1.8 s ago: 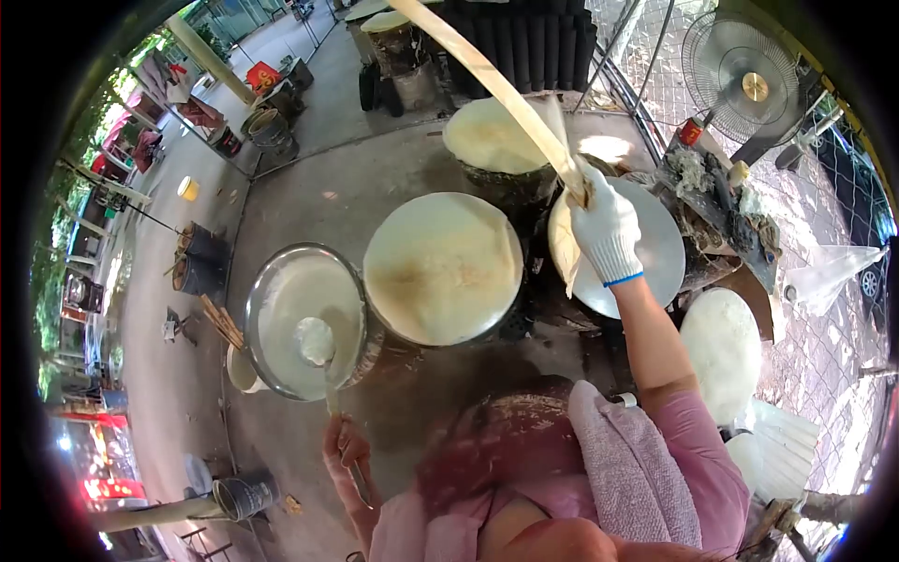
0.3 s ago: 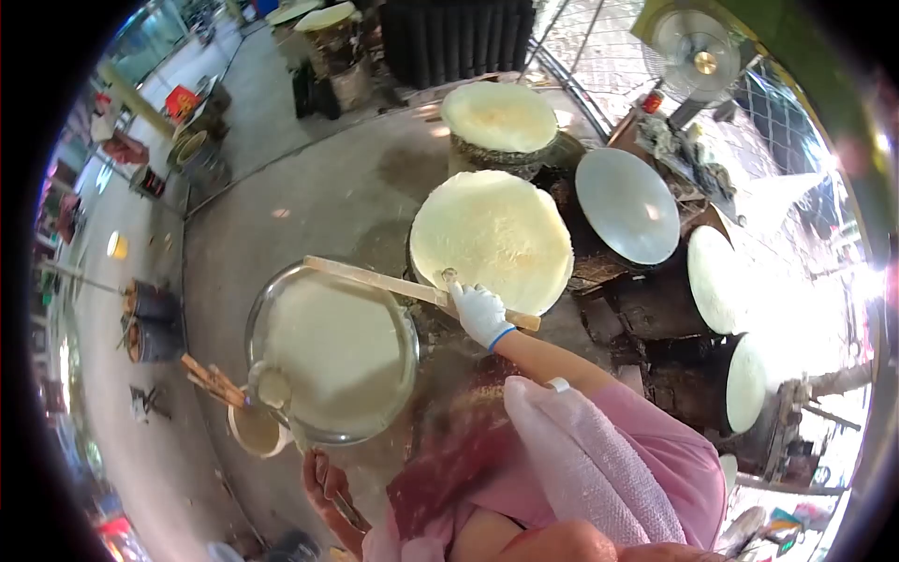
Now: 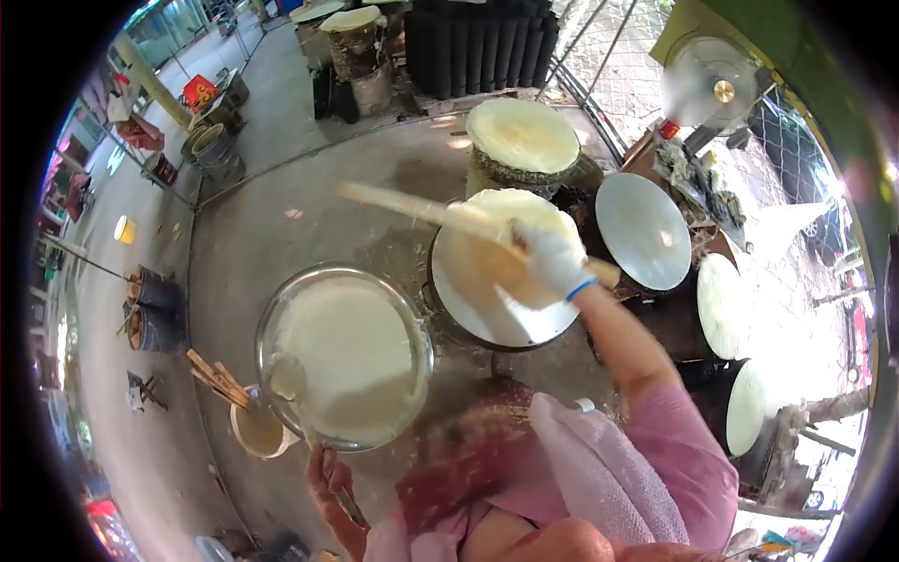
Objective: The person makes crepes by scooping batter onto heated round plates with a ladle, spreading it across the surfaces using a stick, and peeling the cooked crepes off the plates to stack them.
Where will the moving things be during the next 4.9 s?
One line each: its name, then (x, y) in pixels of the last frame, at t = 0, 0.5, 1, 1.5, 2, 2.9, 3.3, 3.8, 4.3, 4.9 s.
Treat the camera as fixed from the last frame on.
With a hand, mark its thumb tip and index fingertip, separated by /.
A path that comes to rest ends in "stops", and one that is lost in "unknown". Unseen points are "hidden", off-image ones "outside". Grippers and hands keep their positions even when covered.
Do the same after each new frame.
metal ladle: (299, 407) (341, 368) (371, 326) (358, 348) (369, 339) (374, 477) (273, 396) (454, 288) (535, 243) (474, 244)
long flat wooden stick: (478, 228) (514, 13) (585, 139) (580, 131) (510, 352) (452, 470) (548, 407) (568, 357) (581, 268) (550, 256)
round pale crepe: (506, 247) (536, 89) (526, 132) stops
left hand: (311, 448)/(323, 447) (353, 406)/(369, 402) (392, 363)/(406, 362) (377, 393)/(386, 393) (364, 358)/(360, 361) (367, 500)/(374, 490) (273, 404)/(292, 407) (443, 292)/(456, 307) (547, 265)/(539, 271) (482, 294)/(477, 296)
right hand: (522, 249)/(520, 242) (550, 38)/(539, 25) (567, 140)/(571, 139) (570, 153)/(579, 147) (525, 422)/(533, 407) (512, 519)/(510, 497) (547, 482)/(563, 459) (571, 427)/(575, 410) (596, 326)/(603, 312) (572, 307)/(567, 310)

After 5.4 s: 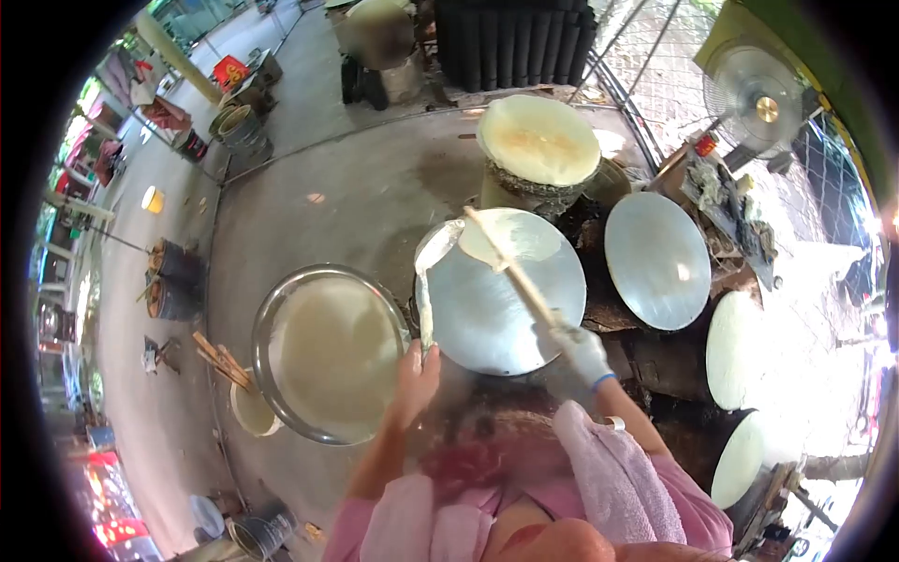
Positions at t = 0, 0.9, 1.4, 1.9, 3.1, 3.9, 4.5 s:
metal ladle: (424, 288) (410, 390) (433, 410) (431, 418) (419, 404) (392, 440) (482, 396)
long flat wooden stick: (520, 278) (542, 271) (535, 287) (537, 267) (483, 348) (529, 310) (546, 331)
left hand: (434, 346)/(435, 353) (459, 421)/(463, 430) (471, 431)/(477, 440) (468, 437)/(467, 446) (450, 445)/(445, 444) (424, 469)/(427, 474) (513, 436)/(515, 445)
right hand: (556, 334)/(559, 328) (576, 279)/(567, 279) (581, 288)/(566, 286) (580, 256)/(566, 255) (500, 376)/(492, 389) (560, 359)/(567, 366) (594, 361)/(589, 352)

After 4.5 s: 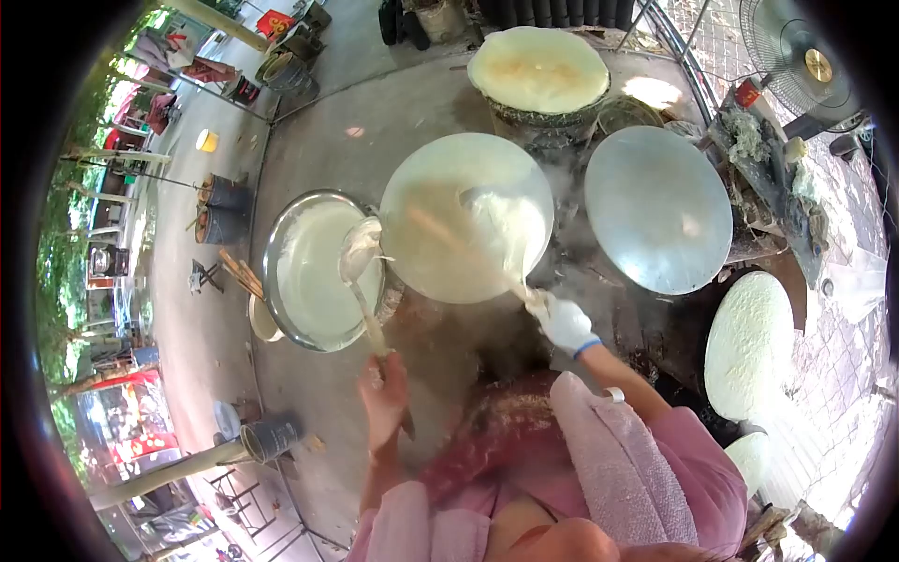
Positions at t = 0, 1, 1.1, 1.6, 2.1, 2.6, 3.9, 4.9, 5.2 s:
metal ladle: (367, 306) (448, 242) (441, 240) (436, 195) (416, 247) (465, 177) (619, 157) (559, 199) (568, 202)
long flat wooden stick: (485, 260) (546, 224) (526, 237) (530, 277) (452, 260) (534, 278) (694, 196) (690, 196) (699, 179)
left hand: (392, 355)/(395, 365) (464, 280)/(462, 291) (457, 279)/(454, 291) (442, 217)/(437, 229) (431, 263)/(429, 270) (449, 199)/(462, 219) (606, 202)/(593, 206) (569, 248)/(565, 257) (579, 252)/(577, 259)
right hand: (534, 304)/(540, 294) (568, 292)/(563, 286) (552, 299)/(548, 297) (533, 335)/(545, 320) (448, 326)/(454, 319) (539, 339)/(555, 327) (695, 257)/(684, 261) (719, 244)/(712, 242) (731, 234)/(724, 230)

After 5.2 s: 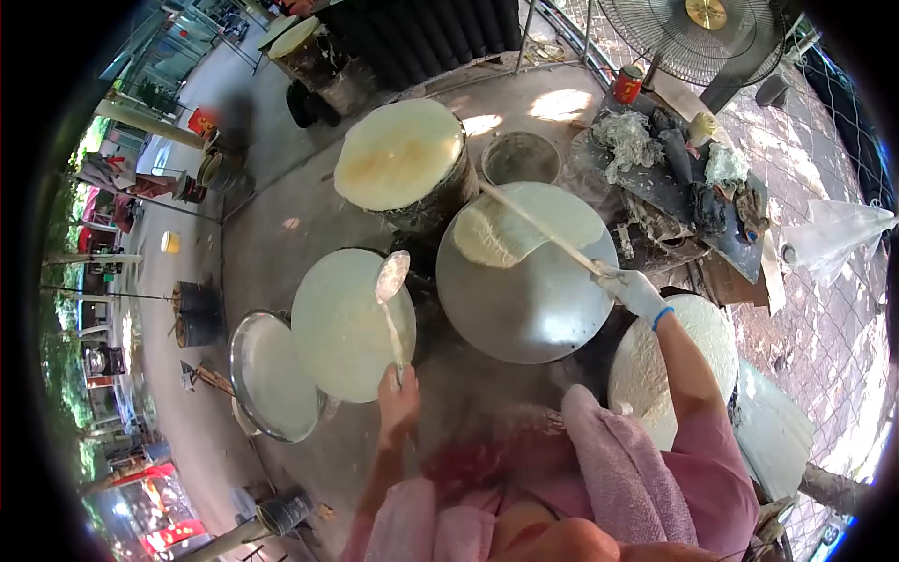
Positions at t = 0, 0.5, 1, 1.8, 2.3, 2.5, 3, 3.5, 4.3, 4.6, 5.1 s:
metal ladle: (392, 326) (397, 314) (429, 341) (337, 363) (361, 372) (373, 378) (385, 382) (365, 396) (424, 372) (467, 309) (478, 321)
long flat wooden stick: (551, 236) (522, 274) (522, 301) (503, 321) (546, 333) (499, 354) (575, 320) (550, 247) (598, 316) (582, 327) (516, 340)
left hand: (409, 368)/(409, 374) (408, 355)/(406, 362) (422, 372)/(415, 372) (346, 404)/(345, 408) (380, 420)/(374, 416) (393, 427)/(389, 418) (406, 425)/(407, 425) (396, 441)/(396, 439) (437, 418)/(438, 424) (469, 348)/(465, 357) (489, 336)/(485, 345)
right hand: (599, 287)/(594, 281) (586, 296)/(576, 288) (589, 324)/(584, 322) (481, 364)/(492, 366) (543, 373)/(546, 383) (527, 399)/(537, 402) (587, 379)/(600, 364) (575, 310)/(584, 289) (610, 370)/(611, 359) (599, 389)/(603, 376) (515, 409)/(519, 395)

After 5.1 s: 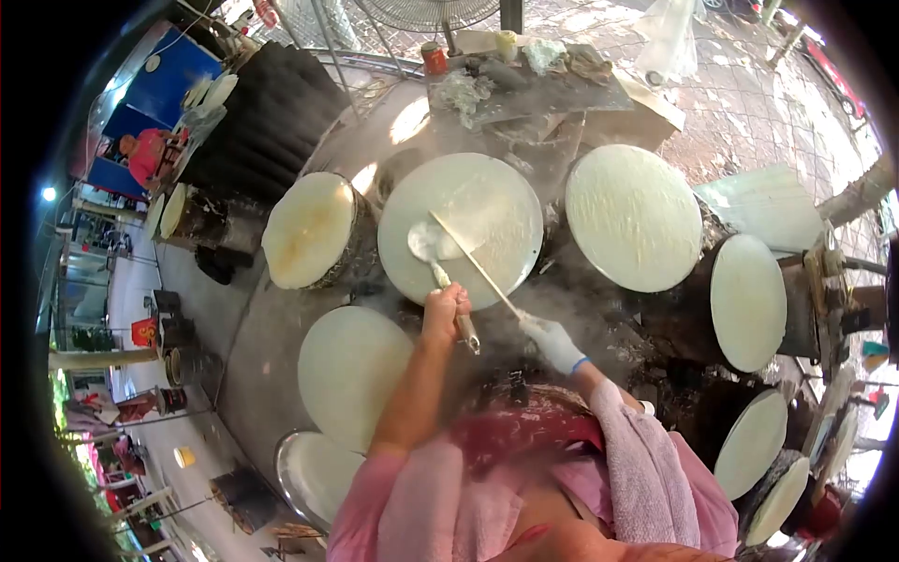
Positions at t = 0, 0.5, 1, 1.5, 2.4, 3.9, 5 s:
metal ladle: (440, 275) (399, 280) (603, 322) (767, 402) (792, 340) (789, 446) (782, 435)
long flat wooden stick: (482, 273) (497, 284) (699, 415) (756, 428) (843, 463) (738, 516) outside
round pale crepe: (751, 444) (751, 444) (751, 444) (751, 444) (801, 481) (786, 518) (786, 518)
round pale crepe: hidden (684, 553) (684, 553) (684, 553) (684, 553) (684, 553) outside
left hand: (457, 281)/(459, 290) (384, 310)/(388, 318) (567, 326)/(584, 345) (749, 405)/(753, 426) (783, 335)/(781, 351) (787, 439)/(781, 453) (776, 430)/(771, 442)
right hand: (525, 324)/(522, 316) (523, 335)/(526, 327) (664, 457)/(672, 448) (734, 453)/(750, 455) (816, 497)/(822, 495) (715, 522)/(720, 540) outside

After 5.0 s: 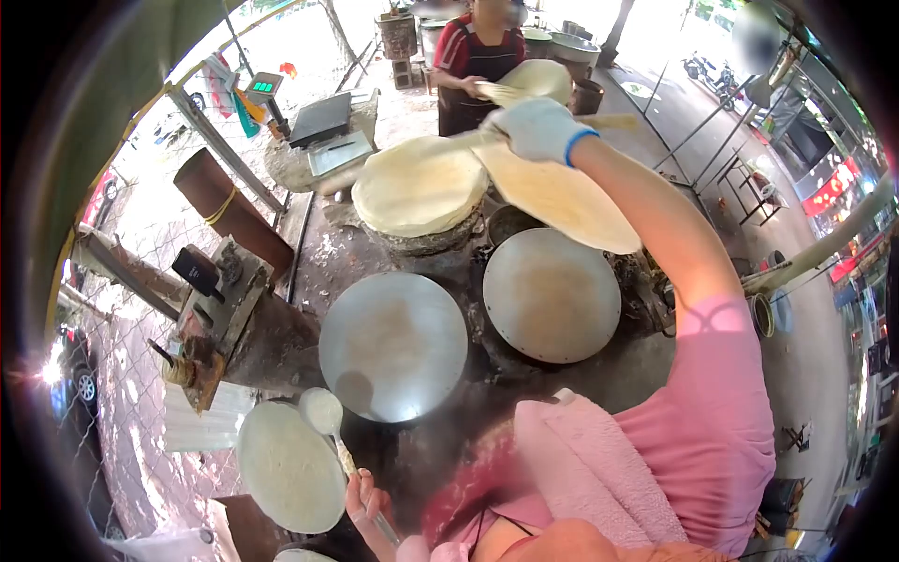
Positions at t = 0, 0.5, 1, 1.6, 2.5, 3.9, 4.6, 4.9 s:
metal ladle: (341, 451) (381, 497) (452, 518) outside (678, 556) (664, 558) (629, 262) (591, 266)
long flat wooden stick: (471, 142) (469, 96) (476, 137) (546, 545) (655, 552) (632, 410) (727, 202) (627, 244)
round pale crepe: (559, 197) (393, 155) (418, 186) stops
left hand: (346, 479)/(360, 473) (399, 509)/(412, 496) (460, 503)/(469, 485) outside (685, 551)/(687, 544) outside/(686, 553) (631, 288)/(636, 294) (599, 275)/(601, 284)
right hand: (512, 132)/(503, 131) (456, 117)/(459, 113) (488, 176)/(494, 162) (607, 486)/(580, 488) (680, 518)/(662, 530) (679, 403)/(667, 392) (727, 234)/(724, 234) (659, 291)/(659, 277)

